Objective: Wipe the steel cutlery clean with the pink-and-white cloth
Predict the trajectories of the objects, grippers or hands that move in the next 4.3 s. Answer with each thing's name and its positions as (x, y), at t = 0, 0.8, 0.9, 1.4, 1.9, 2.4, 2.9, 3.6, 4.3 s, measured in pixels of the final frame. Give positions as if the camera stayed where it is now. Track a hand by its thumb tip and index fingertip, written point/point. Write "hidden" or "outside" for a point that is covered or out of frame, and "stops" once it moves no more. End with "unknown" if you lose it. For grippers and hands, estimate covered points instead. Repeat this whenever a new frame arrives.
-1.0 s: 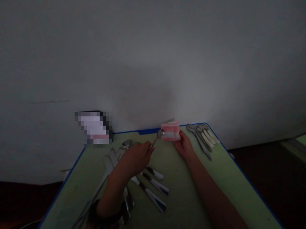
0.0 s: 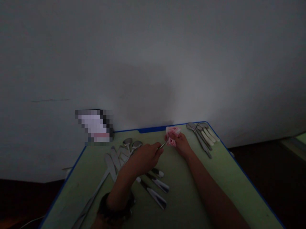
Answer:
steel spoon: (164, 144) (173, 150) (174, 152) (170, 148) (155, 141) (154, 130) (144, 124) (162, 136) (162, 139)
pink-and-white cloth: (173, 135) (173, 134) (173, 134) (173, 131) (170, 133) (169, 135) (156, 140) (173, 126) (172, 127)
left hand: (163, 150)/(161, 153) (164, 151)/(162, 156) (165, 152)/(162, 157) (170, 158)/(167, 160) (154, 150)/(154, 158) (161, 140)/(156, 148) (151, 137)/(148, 140) (159, 143)/(155, 155) (157, 143)/(151, 160)
right hand: (171, 134)/(168, 136) (177, 128)/(172, 129) (175, 129)/(170, 131) (177, 128)/(172, 128) (174, 131)/(171, 130) (174, 134)/(173, 128) (168, 137)/(166, 132) (176, 129)/(175, 125) (177, 131)/(177, 127)

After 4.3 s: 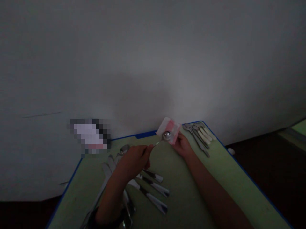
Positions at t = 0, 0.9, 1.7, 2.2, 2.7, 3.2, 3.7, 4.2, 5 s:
steel spoon: (158, 143) (155, 144) (158, 148) (158, 148) (158, 149) (156, 152) stops
pink-and-white cloth: (169, 130) (168, 138) (166, 141) stops
left hand: (154, 147)/(149, 165) (153, 148)/(148, 164) (156, 151)/(152, 159) (157, 151)/(153, 161) (161, 155)/(156, 160) (105, 132)/(75, 126) (104, 130)/(67, 126) (104, 131)/(65, 126) (151, 150)/(152, 154)
right hand: (174, 133)/(173, 129) (171, 134)/(168, 130) (166, 137)/(162, 141) stops

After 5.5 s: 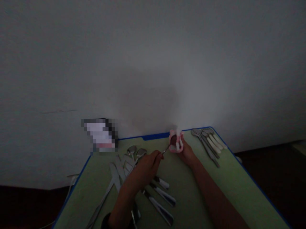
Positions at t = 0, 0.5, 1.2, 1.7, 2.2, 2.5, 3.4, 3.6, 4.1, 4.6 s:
steel spoon: (165, 150) (163, 148) (160, 154) (163, 149) (162, 148) (168, 150) (165, 152) (165, 153) (165, 153) (163, 147)
pink-and-white cloth: (176, 141) (173, 143) (166, 144) (171, 140) (170, 141) (176, 138) (172, 141) (172, 141) (174, 141) (177, 137)
left hand: (161, 156)/(164, 160) (156, 155)/(161, 161) (156, 161)/(159, 167) (161, 154)/(162, 159) (160, 156)/(162, 159) (163, 159)/(161, 169) (163, 159)/(160, 171) (163, 159)/(159, 172) (163, 159)/(159, 172) (158, 155)/(156, 168)
right hand: (181, 135)/(172, 135) (179, 139)/(171, 137) (168, 144)/(167, 144) (173, 139)/(173, 137) (172, 138)/(171, 139) (179, 136)/(177, 134) (174, 139)/(171, 137) (170, 143)/(170, 137) (176, 137)/(173, 136) (180, 136)/(179, 133)

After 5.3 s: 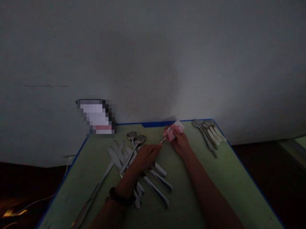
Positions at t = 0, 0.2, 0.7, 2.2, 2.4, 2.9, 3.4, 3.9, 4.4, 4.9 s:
left hand: (161, 146)/(155, 157) (161, 145)/(156, 157) (159, 145)/(159, 152) (162, 146)/(162, 151) (163, 148)/(162, 155) (161, 146)/(161, 152) (162, 147)/(161, 154) (161, 144)/(161, 143) (158, 142)/(157, 142) (151, 138)/(150, 138)
right hand: (172, 130)/(171, 127) (177, 126)/(173, 124) (179, 125)/(175, 123) (175, 127)/(174, 127) (175, 128)/(174, 127) (176, 127)/(176, 125) (175, 127)/(174, 124) (175, 128)/(173, 125) (174, 128)/(172, 125) (176, 127)/(174, 123)

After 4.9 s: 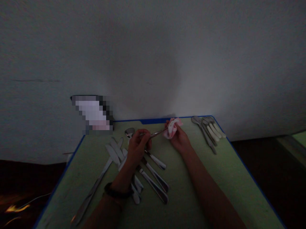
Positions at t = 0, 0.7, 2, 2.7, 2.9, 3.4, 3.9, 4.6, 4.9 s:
left hand: (149, 134)/(149, 134) (147, 134)/(148, 131) (145, 136)/(150, 133) (145, 137)/(151, 133) (145, 136)/(151, 133) (146, 139)/(155, 135) (145, 135)/(151, 142) (154, 140)/(159, 135) (155, 141)/(160, 136)
right hand: (175, 123)/(173, 120) (175, 124)/(173, 121) (174, 124)/(172, 121) (174, 124)/(172, 122) (174, 124)/(172, 121) (174, 124)/(170, 121) (179, 121)/(175, 119) (172, 131)/(172, 121) (178, 123)/(175, 121)

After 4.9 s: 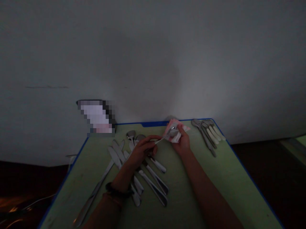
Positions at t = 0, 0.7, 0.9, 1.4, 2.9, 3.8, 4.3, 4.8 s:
pink-and-white cloth: (175, 130) (173, 132) (173, 132) (169, 128) (166, 130) (176, 125) (171, 129) (177, 126)
left hand: (155, 144)/(160, 139) (153, 144)/(159, 139) (153, 144)/(159, 140) (153, 144)/(157, 144) (159, 157)/(162, 162) (163, 145)/(166, 149) stops
right hand: (178, 126)/(175, 124) (171, 132)/(172, 127) (172, 129)/(172, 127) (166, 133)/(172, 122) (169, 130)/(171, 126) (180, 125)/(180, 125) (173, 128)/(172, 127) (181, 125)/(178, 125)

